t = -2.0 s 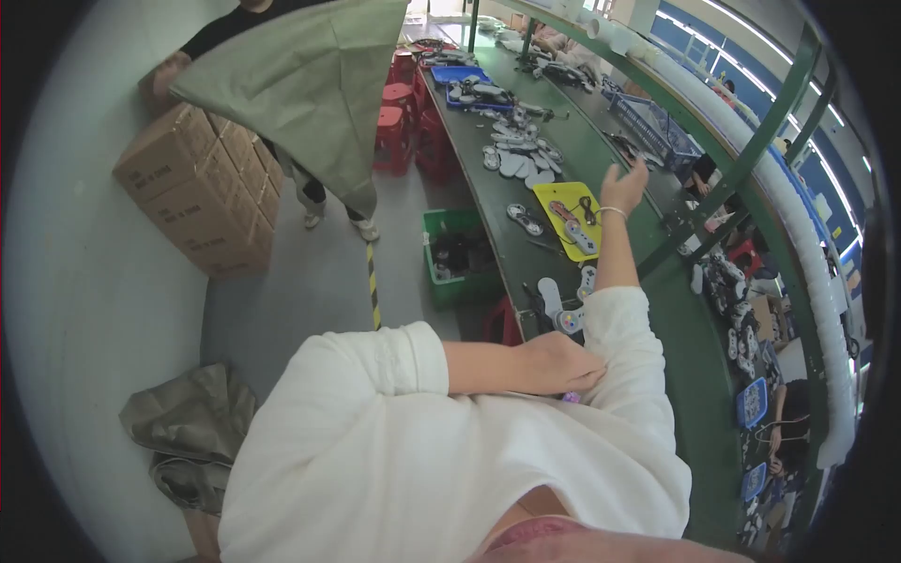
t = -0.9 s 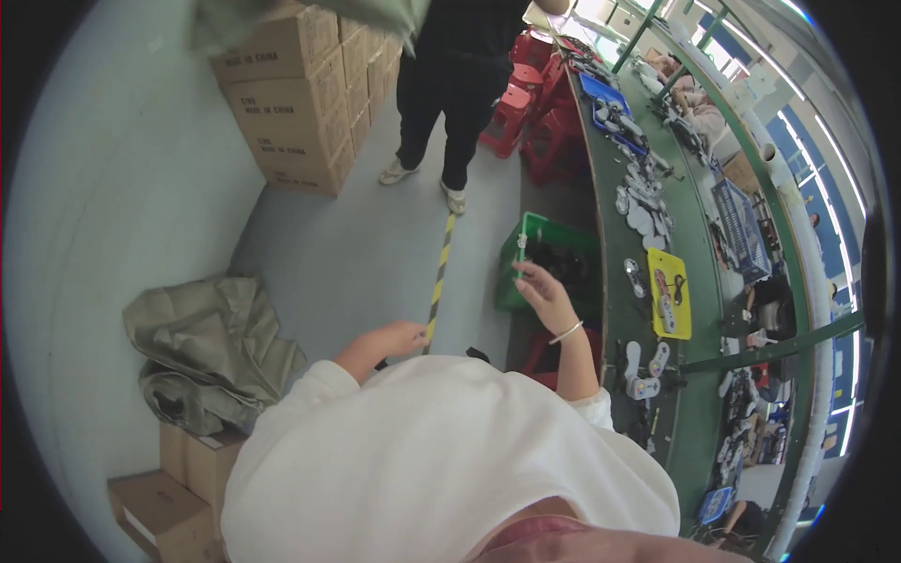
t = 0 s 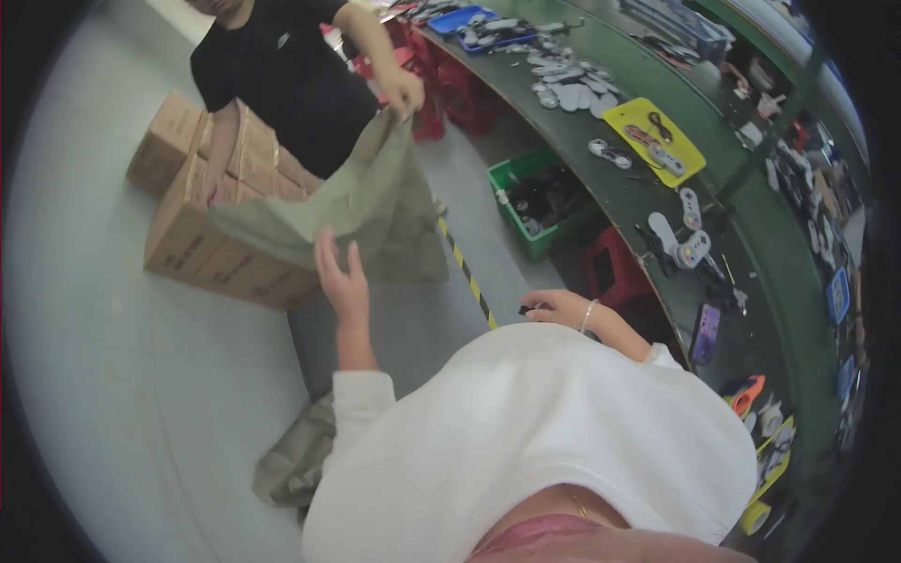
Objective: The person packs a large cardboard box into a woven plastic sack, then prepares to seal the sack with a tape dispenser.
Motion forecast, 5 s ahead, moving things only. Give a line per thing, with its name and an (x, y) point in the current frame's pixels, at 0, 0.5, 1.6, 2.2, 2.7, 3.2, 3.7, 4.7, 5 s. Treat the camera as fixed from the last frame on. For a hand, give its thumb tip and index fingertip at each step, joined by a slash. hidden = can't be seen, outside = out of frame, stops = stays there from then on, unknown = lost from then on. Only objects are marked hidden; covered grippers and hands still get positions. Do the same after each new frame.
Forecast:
green woven plastic sack: (373, 218) (430, 237) (510, 289) (522, 273) (461, 258) (407, 292) (392, 299) (394, 310) (436, 277)
left hand: (352, 248)/(333, 231) (426, 211)/(422, 194) (467, 276)/(450, 264) (409, 282)/(408, 278) (378, 244)/(388, 245) (297, 310)/(294, 283) (270, 273)/(280, 274) (362, 325)/(381, 295) (424, 301)/(424, 298)
right hand: (528, 315)/(522, 307) (540, 272)/(533, 265) (546, 253)/(520, 264) (653, 182)/(636, 180) (477, 271)/(473, 259) (519, 300)/(512, 264) (460, 225)/(435, 216) (419, 255)/(405, 264) (414, 222)/(416, 233)

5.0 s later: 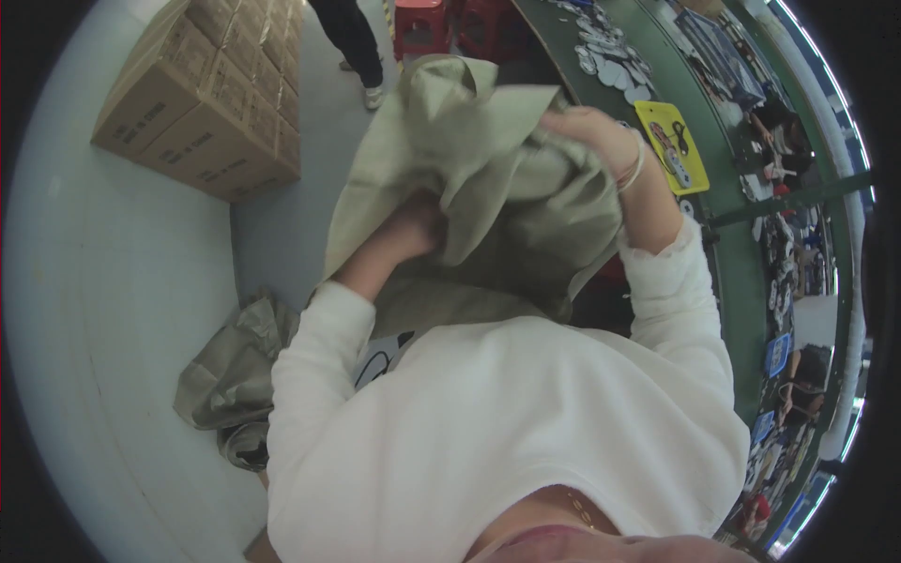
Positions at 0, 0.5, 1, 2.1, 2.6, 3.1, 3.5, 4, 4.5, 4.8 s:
green woven plastic sack: (479, 197) (490, 216) (445, 189) (398, 231) (485, 206) (511, 207) (453, 221) (369, 214) (378, 205) (357, 183)
left hand: (438, 218)/(437, 215) (479, 225)/(464, 204) (312, 120)/(348, 108) (204, 207)/(196, 210) (403, 323)/(406, 331) (409, 231)/(383, 226) (308, 218)/(320, 216) (253, 213)/(269, 195) (278, 221)/(274, 201) (215, 180)/(184, 191)
right hand: (519, 128)/(503, 141) (538, 154)/(504, 132) (479, 274)/(476, 240) (498, 176)/(474, 180) (613, 111)/(602, 100) (457, 184)/(468, 146) (618, 136)/(613, 133) (419, 276)/(426, 256) (447, 223)/(474, 168) (502, 173)/(494, 156)

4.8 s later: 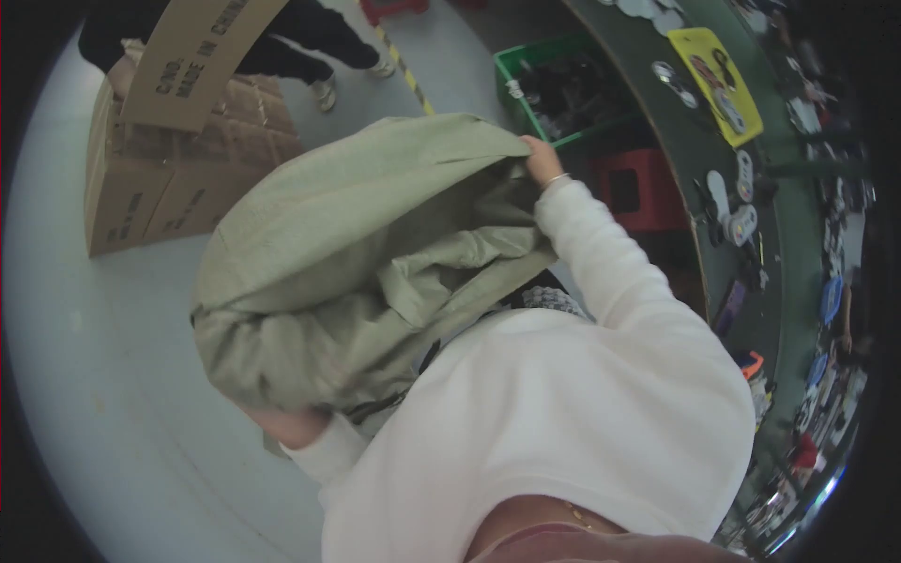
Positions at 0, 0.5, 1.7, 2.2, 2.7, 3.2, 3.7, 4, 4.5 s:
green woven plastic sack: (366, 260) (394, 177) (385, 180) (393, 183) (411, 213) (411, 232) (408, 227) (413, 230) (417, 232)
left hand: (218, 350)/(195, 364) (259, 271)/(265, 267) (318, 219)/(327, 211) (384, 197)/(377, 187) (386, 208)/(385, 203) (339, 235)/(332, 234) (340, 230)/(340, 225) (326, 230)/(331, 224) (347, 227)/(347, 223)
right hand: (529, 158)/(516, 139) (535, 53)/(514, 57) (442, 125)/(431, 125) (430, 137)/(424, 124) (436, 138)/(437, 134) (461, 143)/(462, 147) (467, 149)/(465, 149) (466, 149)/(463, 148) (455, 150)/(457, 148)

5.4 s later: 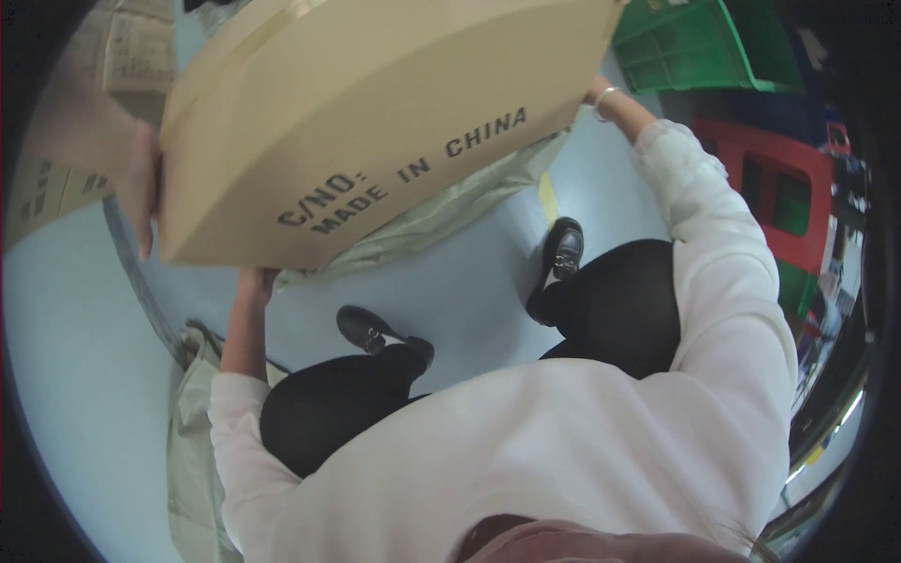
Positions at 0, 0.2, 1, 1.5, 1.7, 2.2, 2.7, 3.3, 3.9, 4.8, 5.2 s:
green woven plastic sack: (443, 214) (456, 203) (441, 215) (433, 226) (425, 229) (439, 220) (469, 179) (467, 182) (492, 172) (548, 168) (552, 156)
large cardboard box: (373, 120) (373, 120) (373, 120) (373, 120) (373, 120) (373, 120) (373, 120) (345, 79) (364, 82) (384, 91) (410, 84)
left hand: (269, 240)/(273, 230) (283, 232)/(270, 211) (249, 328)/(256, 308) (261, 246)/(268, 241) (265, 276)/(272, 255) (233, 263)/(252, 254) (99, 180)/(105, 171) (485, 166)/(497, 88) (475, 164)/(479, 89) (419, 116)/(412, 51) (467, 176)/(517, 130)
right hand: (538, 70)/(534, 48) (550, 66)/(547, 52) (499, 107)/(499, 98) (490, 104)/(490, 107) (494, 115)/(499, 111) (499, 111)/(503, 120) (550, 82)/(547, 87) (513, 119)/(523, 125) (530, 136)/(543, 157) (578, 172)/(595, 189) (578, 162)/(598, 183)

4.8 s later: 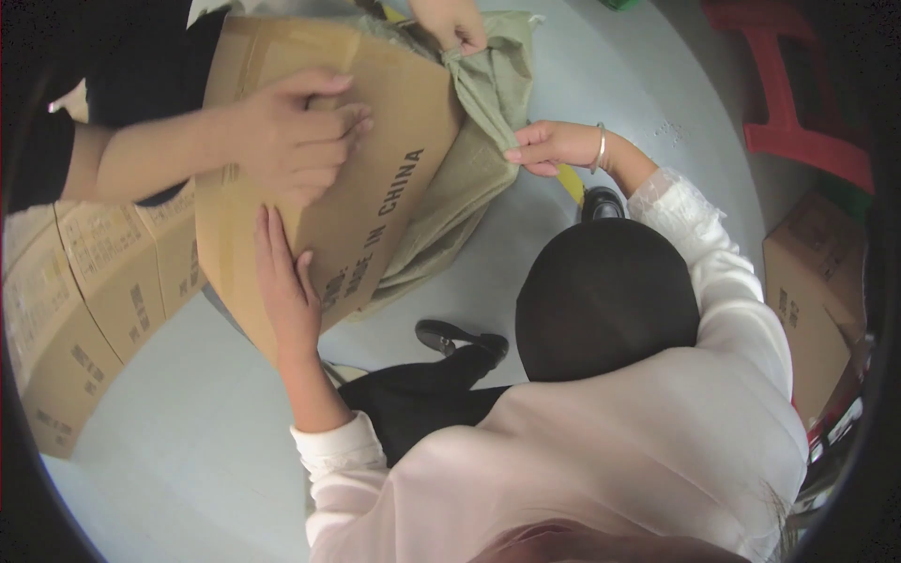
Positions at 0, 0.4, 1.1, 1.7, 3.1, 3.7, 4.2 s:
green woven plastic sack: (472, 176) (455, 173) (493, 99) (481, 166) (367, 278) (360, 290) (343, 282)
large cardboard box: (324, 190) (327, 184) (327, 184) (327, 184) (304, 279) (295, 309) (290, 303)
left hand: (301, 250)/(274, 211) (357, 261)/(360, 215) (500, 189)/(462, 143) (461, 251)/(450, 251) (421, 267)/(422, 259) (410, 295)/(404, 284) (391, 284)/(385, 278)
right hand: (508, 159)/(541, 163) (481, 164)/(521, 168) (500, 166)/(537, 170) (473, 184)/(496, 198) (326, 361)/(326, 338) (351, 357)/(328, 352) (313, 343)/(304, 342)

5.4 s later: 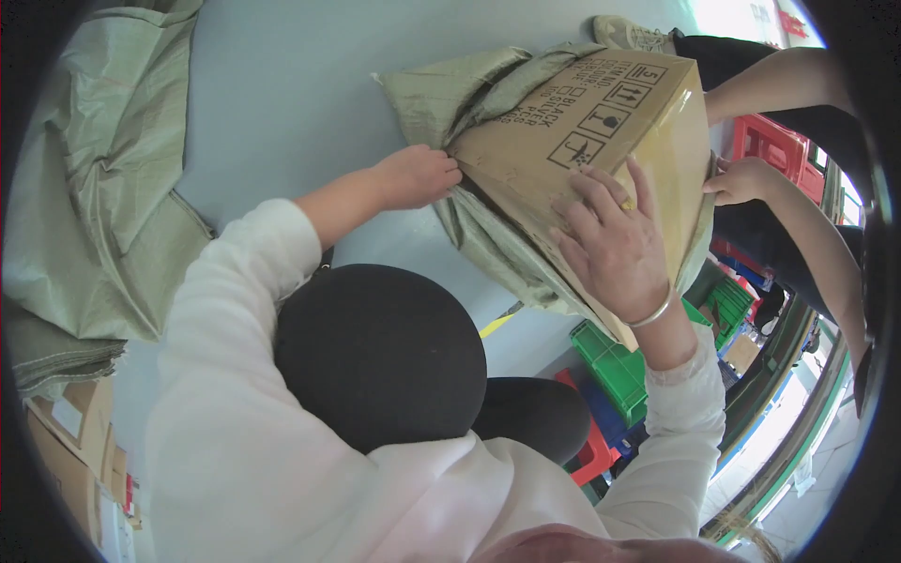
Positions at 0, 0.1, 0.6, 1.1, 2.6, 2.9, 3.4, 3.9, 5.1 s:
green woven plastic sack: (443, 113) (447, 114) (477, 147) (489, 150) (536, 279) (584, 324) (705, 318) (676, 264) (702, 240)
large cardboard box: (598, 162) (601, 163) (631, 199) (635, 230) (642, 236) (642, 236) (642, 236) hidden hidden
left hand: (449, 194)/(445, 181) (458, 201)/(454, 187) (498, 245)/(493, 239) (477, 224)/(468, 225) (613, 128)/(556, 73) (610, 169)/(558, 144) (712, 297)/(672, 229) (568, 138)/(537, 92) (613, 185)/(640, 126)
right hand: (560, 223)/(568, 208) (562, 233)/(564, 213) (531, 266)/(532, 246) (525, 276)/(535, 253) (658, 313)/(651, 306) (674, 321)/(676, 312) (731, 365)/(742, 353) unknown

